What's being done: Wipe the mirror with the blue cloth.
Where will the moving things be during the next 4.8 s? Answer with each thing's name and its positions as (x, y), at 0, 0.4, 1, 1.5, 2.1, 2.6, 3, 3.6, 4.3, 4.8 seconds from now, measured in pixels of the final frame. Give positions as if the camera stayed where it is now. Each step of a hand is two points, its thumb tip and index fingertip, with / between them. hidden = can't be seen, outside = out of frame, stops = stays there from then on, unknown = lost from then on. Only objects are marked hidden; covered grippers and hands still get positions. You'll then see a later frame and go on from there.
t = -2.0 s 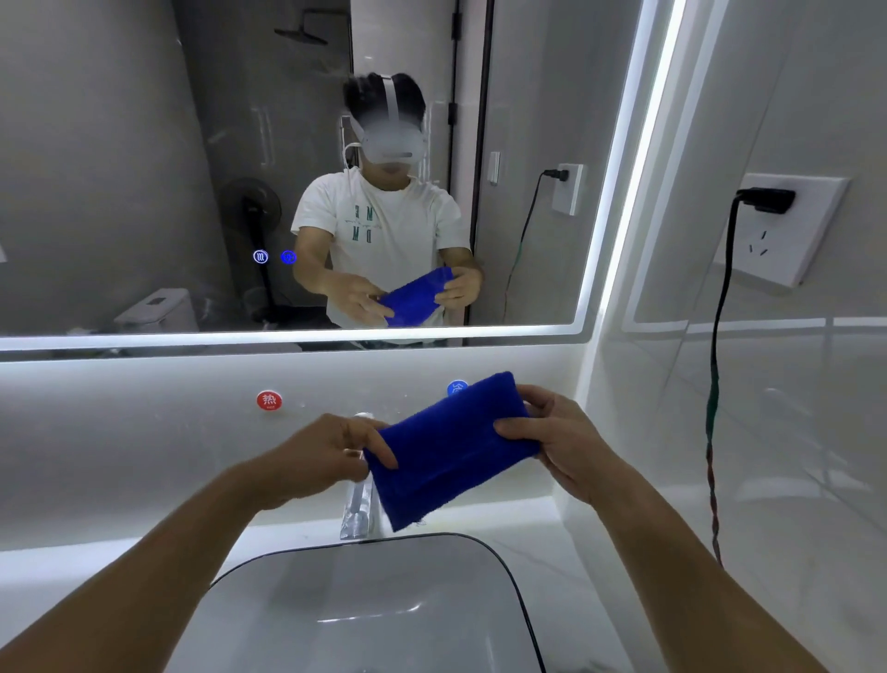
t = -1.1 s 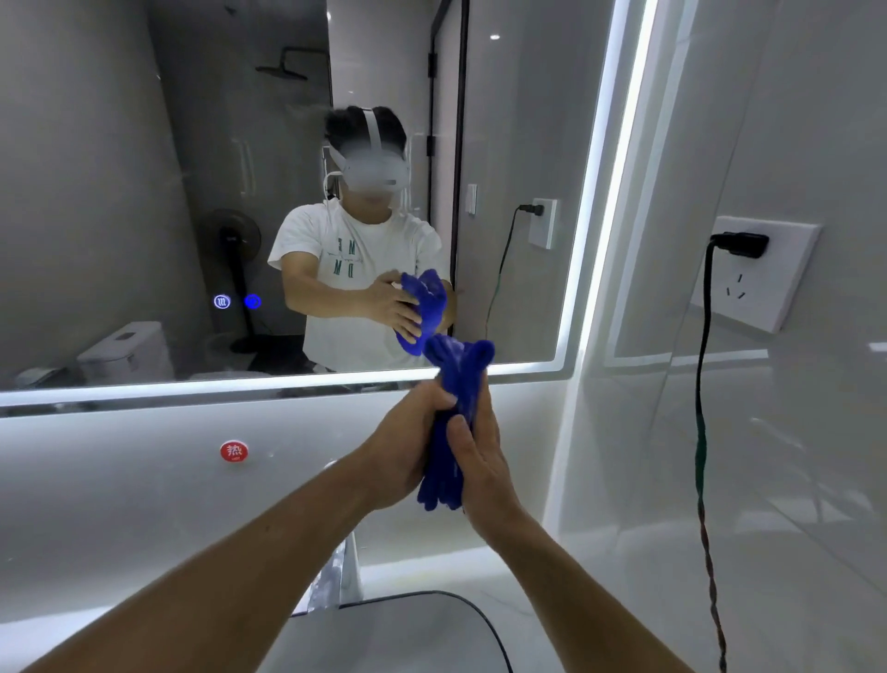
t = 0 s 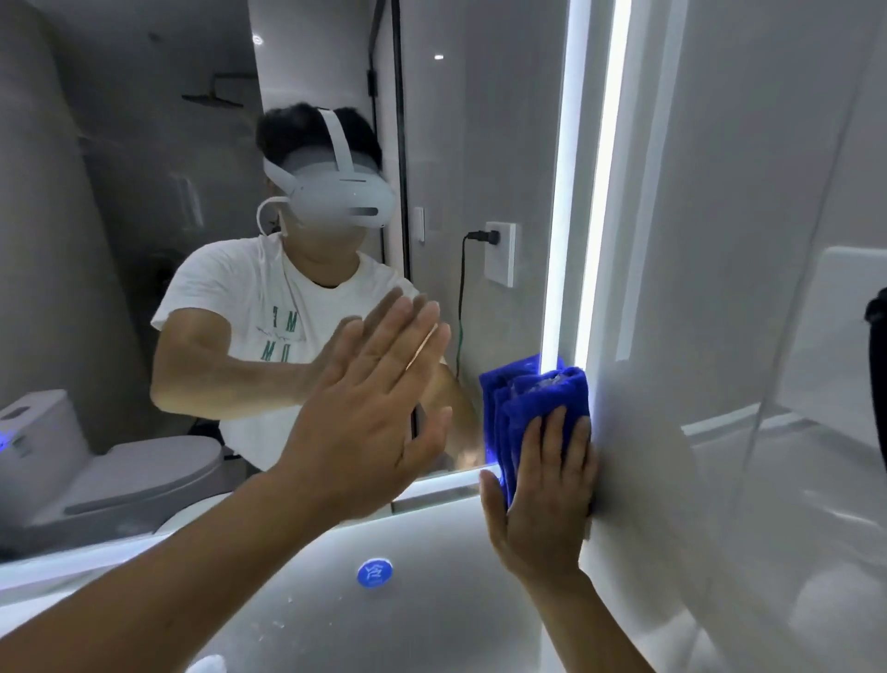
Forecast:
blue cloth: (545, 430) (544, 431) (561, 248) (546, 386) (545, 317) (454, 434) (501, 167) (528, 144) (547, 292) outside
left hand: (441, 401)/(440, 327) (428, 392)/(423, 308) (389, 335)/(374, 239) (393, 347)/(379, 241) (326, 305)/(293, 185) (313, 281)/(282, 153) (304, 226)/(277, 96) (268, 128)/(247, 2) (259, 55)/outside outside
right hand: (491, 461)/(542, 409) (499, 457)/(543, 415) (520, 250)/(566, 203) (503, 398)/(541, 345) (513, 313)/(559, 268) (431, 468)/(435, 416) (452, 156)/(523, 86) (486, 128)/(556, 65) (516, 292)/(563, 231) outside

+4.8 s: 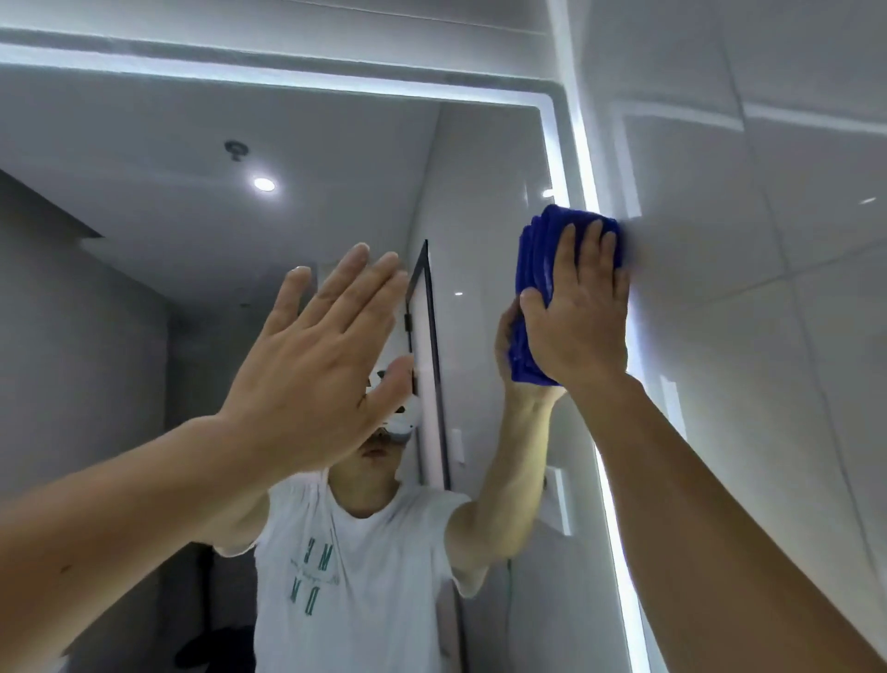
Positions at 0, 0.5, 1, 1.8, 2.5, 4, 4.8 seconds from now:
blue cloth: (570, 291) (566, 358) (557, 207) (393, 167) (392, 218) (508, 218) (451, 576)
left hand: (406, 346)/(393, 277) (392, 306)/(384, 221) (374, 224)/(365, 126) (404, 137)/(380, 43) (349, 131)/(328, 27) (363, 254)/(350, 168) (317, 493)/(314, 397)
right hand: (536, 289)/(573, 231) (530, 356)/(566, 297) (532, 195)/(562, 136) (341, 177)/(336, 85) (349, 233)/(313, 160) (506, 236)/(488, 167) (444, 622)/(397, 566)

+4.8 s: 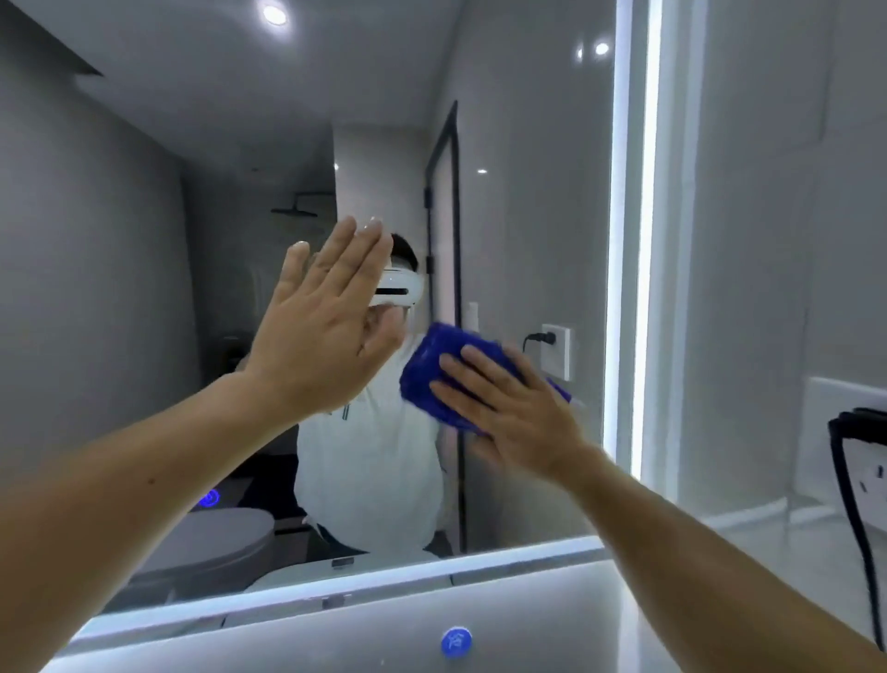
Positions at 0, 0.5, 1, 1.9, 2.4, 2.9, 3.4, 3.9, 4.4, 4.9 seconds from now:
blue cloth: (478, 384) (509, 385) (479, 514) (416, 310) (372, 172) (357, 173) outside (426, 22) outside outside
left hand: (392, 301)/(383, 230) (413, 344)/(398, 271) (391, 361)/(375, 285) (438, 359)/(431, 285) (410, 212)/(405, 126) (409, 201)/(401, 140) outside (470, 19)/outside outside outside
right hand: (470, 416)/(439, 372) (481, 417)/(488, 366) (480, 538)/(428, 526) (439, 319)/(420, 271) (494, 271)/(494, 211) (492, 145)/(505, 74) (517, 135)/(524, 72) (502, 133)/(511, 72) (490, 126)/(501, 60) (426, 106)/(446, 28)

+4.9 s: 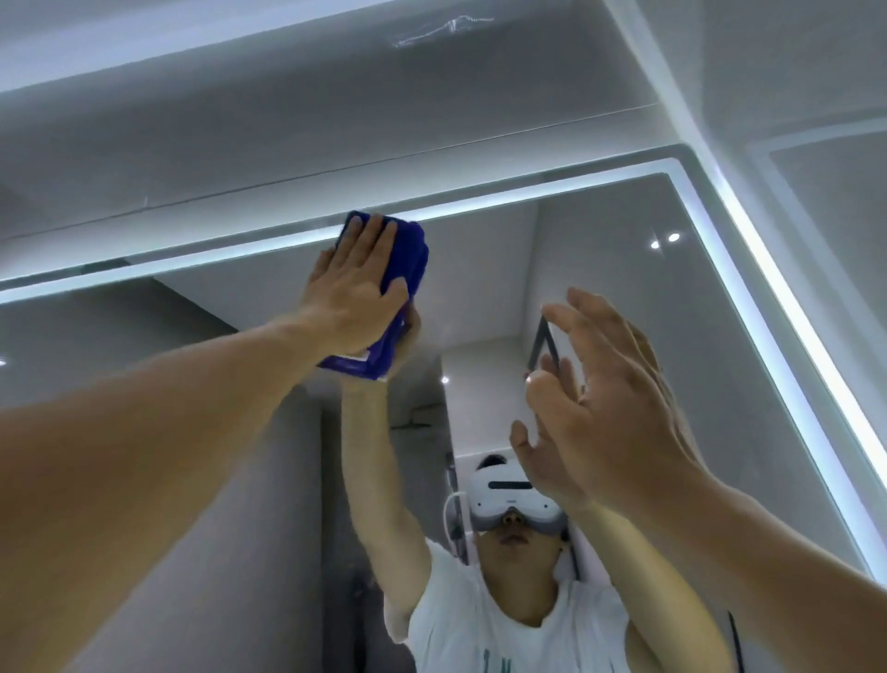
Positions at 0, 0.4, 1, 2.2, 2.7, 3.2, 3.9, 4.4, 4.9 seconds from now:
blue cloth: (373, 291) (413, 443) (409, 331) outside outside outside outside outside outside
left hand: (398, 279)/(387, 222) (465, 471)/(462, 392) (450, 335)/(435, 269) outside outside outside outside outside outside
right hand: (533, 373)/(537, 297) (557, 371)/(568, 291) (604, 413)/(609, 329) outside/(659, 554) outside/(732, 666) outside outside outside outside

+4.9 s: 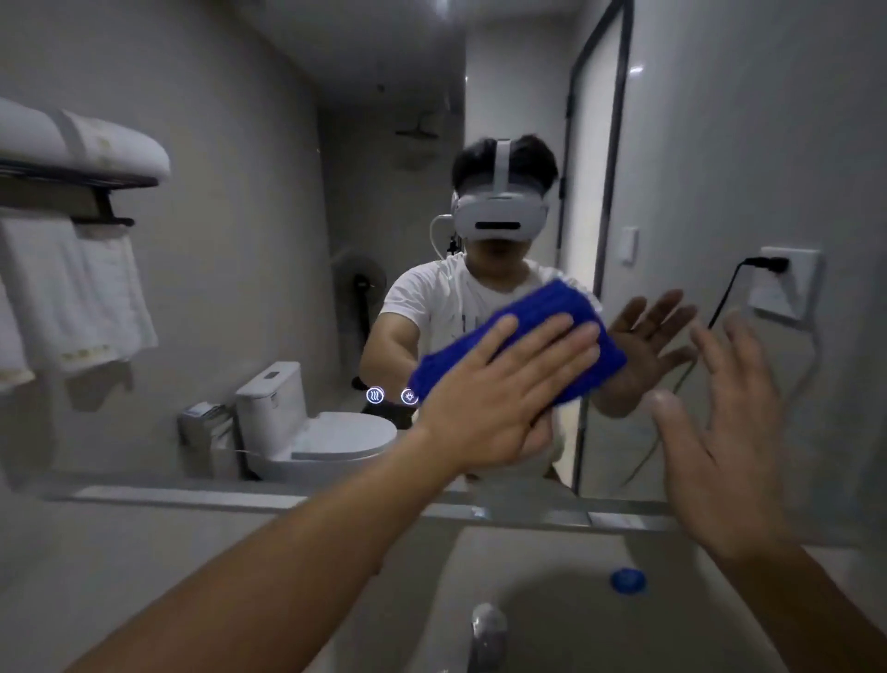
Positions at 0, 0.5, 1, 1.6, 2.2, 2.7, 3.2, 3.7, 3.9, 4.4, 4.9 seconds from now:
blue cloth: (520, 355) (470, 453) (506, 227) (317, 262) (190, 193) (408, 138) (404, 253) outside (476, 144) outside outside
left hand: (545, 400)/(580, 335) (481, 500)/(526, 449) (532, 271)/(551, 179) (377, 264)/(309, 195) (240, 211)/(176, 118) (461, 190)/(461, 80) (461, 282)/(430, 190) outside (510, 216)/(544, 118) outside outside
right hand: (659, 394)/(695, 318) (638, 409)/(659, 330) (653, 356)/(679, 299) (538, 309)/(569, 227) (449, 298)/(484, 213) (547, 271)/(574, 182) (554, 293)/(592, 203) (552, 136)/(590, 22) (584, 87)/outside outside outside

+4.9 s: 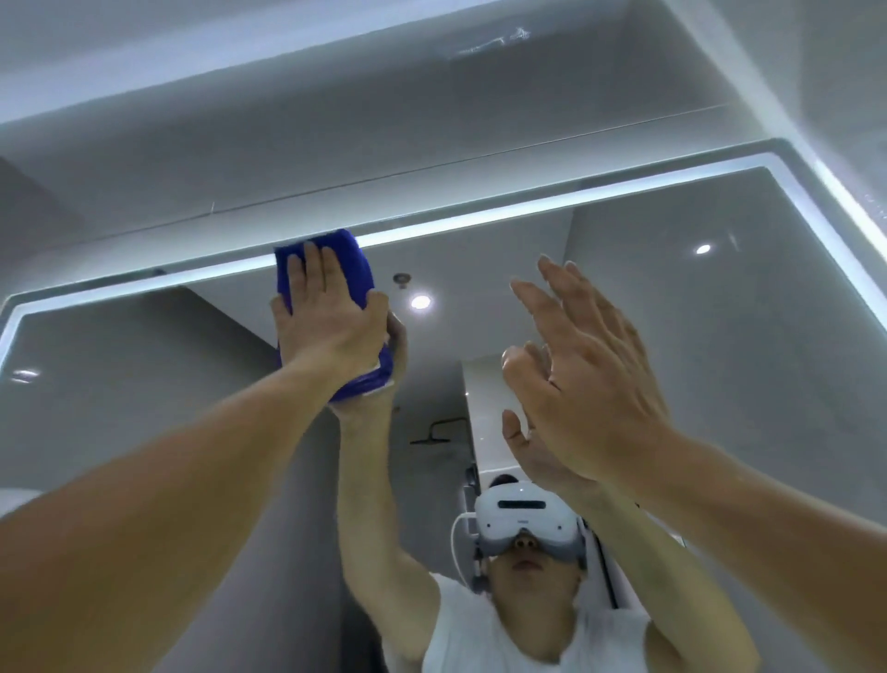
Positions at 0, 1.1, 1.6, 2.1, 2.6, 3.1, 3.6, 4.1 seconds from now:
blue cloth: (330, 314) (398, 299) (484, 593) (381, 560) outside outside outside outside
left hand: (368, 294)/(322, 248) (436, 297)/(422, 235) outside/(557, 586) (445, 622)/(420, 506) outside outside outside outside
right hand: (510, 349)/(507, 274) (543, 367)/(532, 284) (589, 461)/(572, 365) (532, 649)/(535, 536) outside outside outside outside

